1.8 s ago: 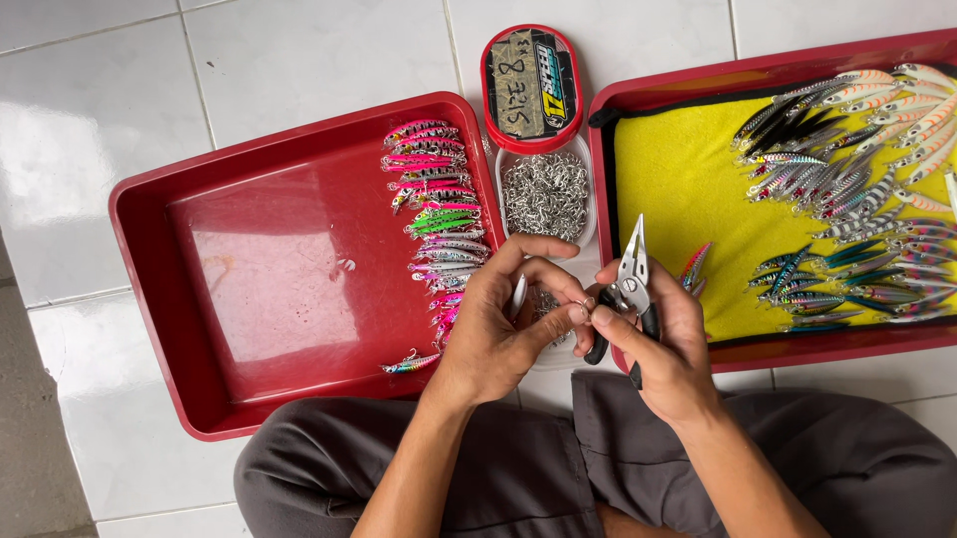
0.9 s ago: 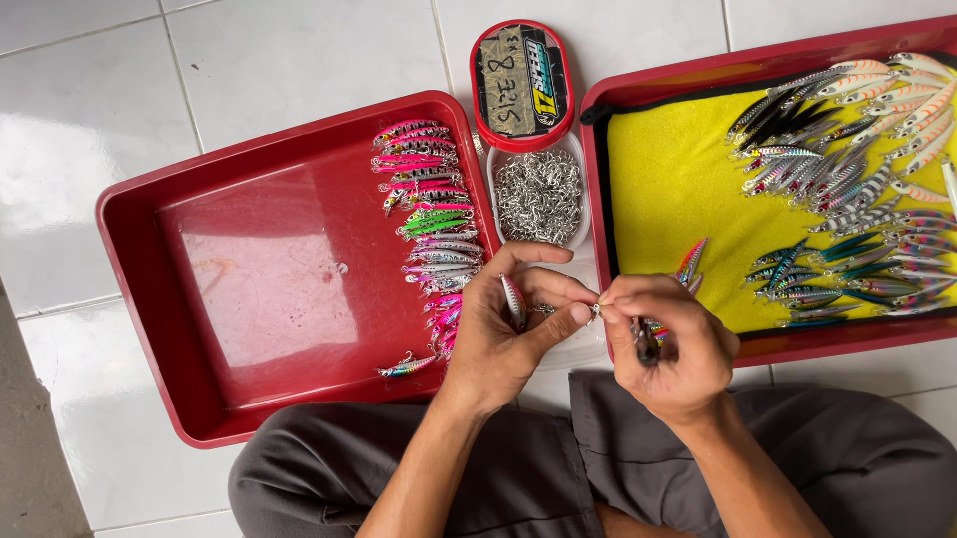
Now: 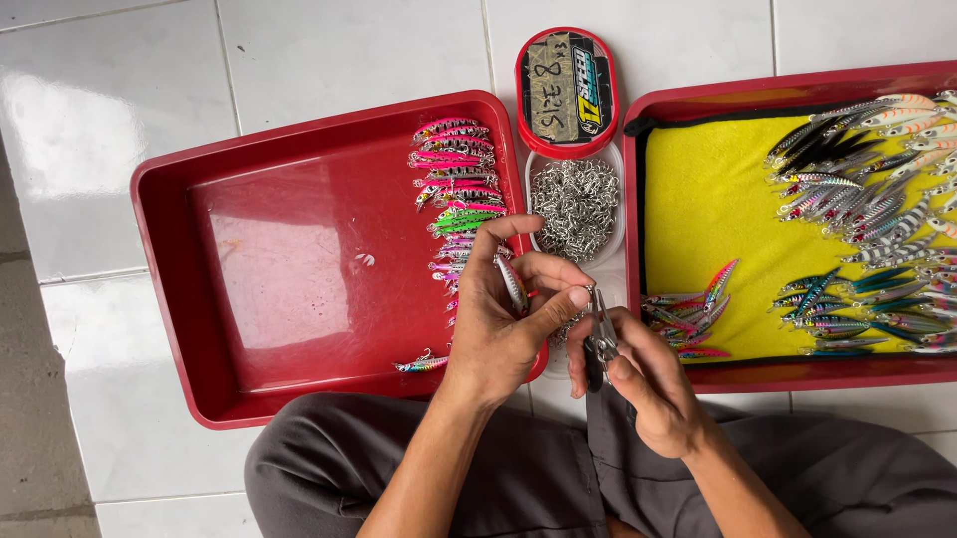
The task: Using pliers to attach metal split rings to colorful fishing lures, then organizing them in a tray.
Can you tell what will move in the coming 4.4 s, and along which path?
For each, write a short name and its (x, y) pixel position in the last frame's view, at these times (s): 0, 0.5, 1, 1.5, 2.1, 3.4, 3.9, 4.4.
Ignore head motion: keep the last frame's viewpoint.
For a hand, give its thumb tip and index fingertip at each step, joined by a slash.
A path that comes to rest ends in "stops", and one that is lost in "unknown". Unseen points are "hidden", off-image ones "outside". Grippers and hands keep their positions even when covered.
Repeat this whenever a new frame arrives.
split ring pliers with black handles: (603, 336) (601, 338) (600, 337) (601, 337) (614, 309) (599, 310) (615, 325) (618, 325)
pink and silver fishing lure: (510, 282) (514, 281) (517, 282) (517, 281) (551, 259) (557, 287) (565, 279) (563, 279)
small metal split ring: (592, 288) (593, 286) (593, 286) (594, 286) (606, 260) (588, 266) hidden hidden
left hand: (584, 297)/(540, 232) (587, 296)/(542, 232) (587, 296)/(541, 231) (586, 295)/(540, 232) (555, 262)/(579, 248) (574, 276)/(586, 269) stops
right hand: (613, 362)/(573, 344) (616, 357)/(573, 350) (618, 355)/(573, 355) (622, 357)/(573, 358) (624, 320)/(580, 329) (605, 320)/(581, 335) (633, 312)/(580, 330) (634, 313)/(583, 334)

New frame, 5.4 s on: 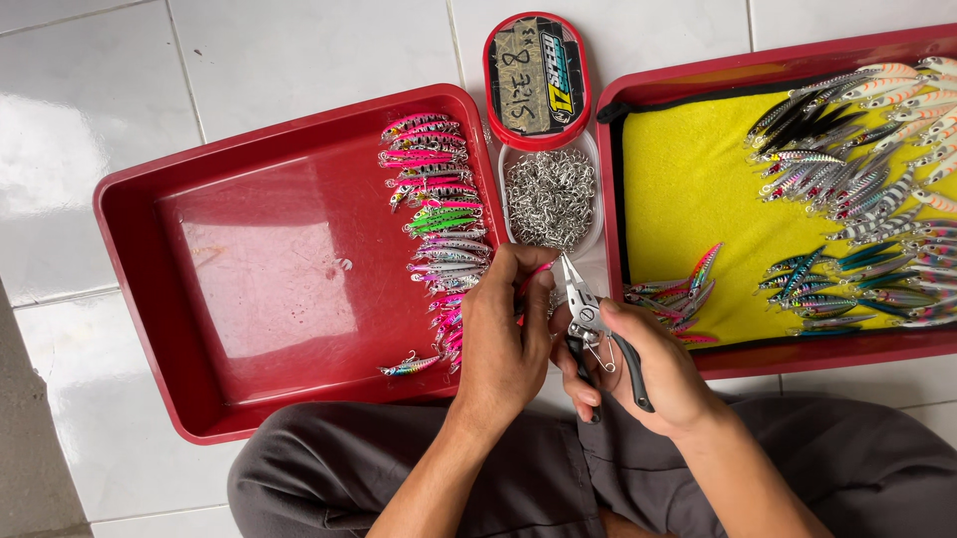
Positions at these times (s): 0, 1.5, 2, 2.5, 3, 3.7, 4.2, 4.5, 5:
split ring pliers with black handles: (586, 314) (642, 323) (677, 368) (639, 311) (646, 311) (656, 310) (669, 312) (672, 305) (680, 298)
pink and silver fishing lure: (535, 276) (491, 257) (548, 319) (521, 291) (525, 291) (542, 294) (550, 308) (554, 297) (567, 317)
small metal split ring: hidden hidden (578, 370) (580, 340) (581, 317) (592, 319) (606, 326) (600, 317) (610, 330)
left hand: (543, 275)/(555, 264) (508, 282)/(497, 229) (570, 349)/(587, 280) (549, 329)/(527, 240) (555, 326)/(523, 238) (594, 327)/(555, 232) (606, 331)/(565, 233) (598, 323)/(562, 247) (605, 334)/(575, 252)
right hand: (599, 306)/(562, 352) (623, 352)/(633, 323) (664, 398)/(649, 361) (596, 344)/(610, 314) (592, 329)/(613, 311) (609, 332)/(625, 309) (619, 336)/(629, 319) (620, 333)/(635, 311) (636, 327)/(647, 309)

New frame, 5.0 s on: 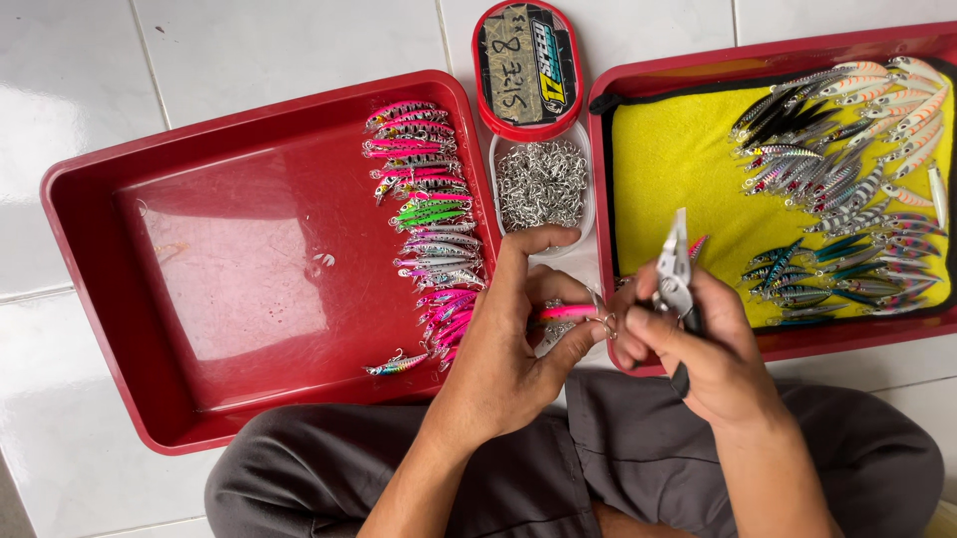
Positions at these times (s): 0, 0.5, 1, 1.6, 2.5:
split ring pliers with black handles: (674, 290) (570, 331) (571, 328) (589, 307) (573, 314)
pink and silver fishing lure: (565, 311) (507, 291) (509, 290) (542, 274) (543, 254)
small metal split ring: (610, 323) (561, 284) (562, 283) hidden hidden
left hand: (604, 328)/(573, 244) (551, 278)/(495, 234) (553, 278)/(500, 236) (544, 298)/(549, 284) (557, 288)/(561, 272)
right hand: (631, 320)/(641, 302) (576, 357)/(546, 353) (580, 352)/(546, 351) (596, 296)/(564, 310) (571, 327)/(556, 351)

